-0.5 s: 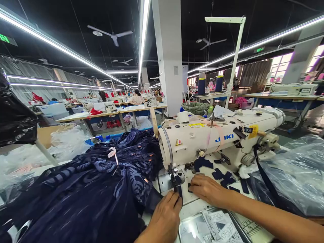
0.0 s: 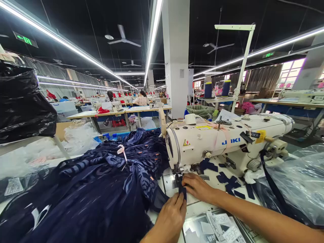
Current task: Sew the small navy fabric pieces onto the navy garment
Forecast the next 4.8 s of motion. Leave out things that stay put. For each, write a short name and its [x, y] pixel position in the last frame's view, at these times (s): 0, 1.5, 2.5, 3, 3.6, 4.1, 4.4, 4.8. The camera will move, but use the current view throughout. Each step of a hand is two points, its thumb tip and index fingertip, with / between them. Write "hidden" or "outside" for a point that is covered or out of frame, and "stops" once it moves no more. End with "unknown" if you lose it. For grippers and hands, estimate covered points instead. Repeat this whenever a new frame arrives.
navy patterned garment: [124, 189] [127, 186] [127, 184] [128, 183] [129, 181] [127, 182] stops
small navy fabric piece: [182, 184] [180, 180] stops
left hand: [181, 214]/[186, 202] [181, 202]/[187, 194] [182, 196]/[185, 188] [181, 191]/[184, 185] [169, 189]/[180, 185] [171, 193]/[181, 189] [172, 194]/[182, 189] [171, 196]/[182, 187]
right hand: [186, 186]/[184, 189] [187, 186]/[181, 187] [187, 180]/[180, 181] [187, 178]/[179, 179] [186, 186]/[181, 185] stops

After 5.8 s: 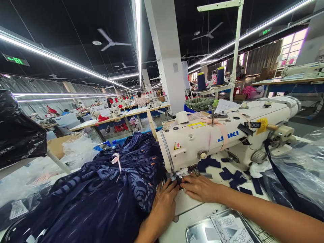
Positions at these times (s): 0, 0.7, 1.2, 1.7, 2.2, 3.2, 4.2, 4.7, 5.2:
left hand: [168, 202]/[181, 187] [169, 190]/[172, 188] [170, 189]/[173, 177] [169, 188]/[175, 178] [168, 183]/[177, 174] unknown
right hand: [187, 191]/[182, 189] [183, 176]/[180, 176] [185, 178]/[184, 179] [185, 182]/[182, 179] [184, 180]/[183, 180] [211, 173]/[211, 175] [200, 170]/[204, 174] [200, 172]/[200, 174] [195, 177]/[196, 180]

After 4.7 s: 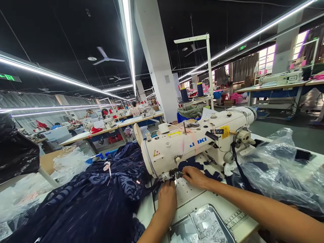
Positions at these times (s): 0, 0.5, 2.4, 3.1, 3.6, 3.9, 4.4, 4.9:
navy patterned garment: [114, 199] [114, 199] [89, 228] [99, 216] [91, 213] [95, 210] [102, 204] [102, 204]
small navy fabric piece: hidden hidden [185, 190] [185, 190] [185, 190] [185, 190] [182, 196] [182, 193]
left hand: [169, 192]/[174, 187] [168, 198]/[174, 197] [100, 240]/[121, 225] [154, 216]/[153, 222] [141, 234]/[151, 225] unknown
right hand: [185, 176]/[185, 178] [180, 182]/[181, 184] [149, 229]/[143, 219] unknown

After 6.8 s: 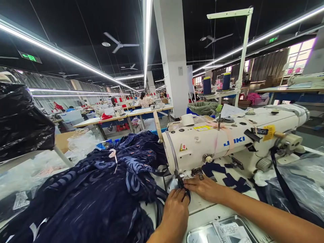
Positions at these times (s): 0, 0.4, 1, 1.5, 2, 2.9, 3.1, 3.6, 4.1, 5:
left hand: [180, 205]/[189, 198] [181, 201]/[189, 195] [178, 201]/[189, 195] [173, 199]/[185, 194] [172, 201]/[184, 194] [168, 196]/[181, 188] [168, 194]/[180, 185] [168, 191]/[173, 181] [168, 189]/[174, 181] [171, 194]/[178, 185]
right hand: [191, 187]/[183, 188] [192, 185]/[183, 188] [190, 188]/[185, 188] [189, 190]/[183, 191] [190, 192]/[185, 193] [189, 191]/[182, 187] [187, 181]/[182, 181] [188, 180]/[186, 184] [188, 183]/[187, 185] [188, 181]/[184, 182]

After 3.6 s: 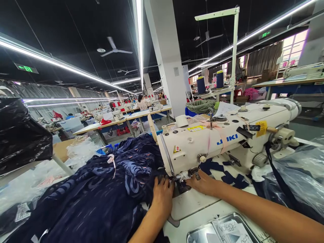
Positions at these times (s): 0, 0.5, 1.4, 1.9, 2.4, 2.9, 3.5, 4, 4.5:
navy patterned garment: [118, 195] [119, 195] [118, 200] [117, 208] [125, 182] [123, 189] [117, 196] [116, 200] [117, 200]
small navy fabric piece: hidden hidden hidden hidden hidden hidden [196, 193] [182, 186] [180, 186]
left hand: [168, 193]/[173, 182] [168, 191]/[174, 182] [171, 196]/[178, 186] [161, 222]/[166, 217] [191, 203]/[183, 216] [180, 204]/[190, 208] [180, 220]/[191, 206] [179, 223]/[191, 212] [178, 223]/[190, 216]
right hand: [187, 180]/[185, 185] [187, 183]/[186, 186] [187, 181]/[183, 183] [193, 190]/[190, 192] [225, 175]/[226, 178] [212, 179]/[210, 183] [197, 193]/[196, 194] [186, 190]/[187, 195] [186, 189]/[187, 194]

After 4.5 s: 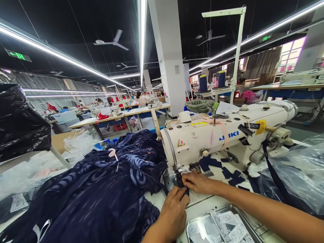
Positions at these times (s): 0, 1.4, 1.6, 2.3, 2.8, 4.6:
left hand: [178, 214]/[189, 208] [180, 199]/[188, 188] [180, 197]/[188, 187] [170, 192]/[182, 186] [172, 192]/[184, 187] [169, 188]/[173, 188]
right hand: [186, 183]/[186, 187] [192, 182]/[182, 180] [192, 181]/[182, 179] [188, 185]/[183, 185] [189, 185]/[183, 188] [185, 173]/[182, 177]

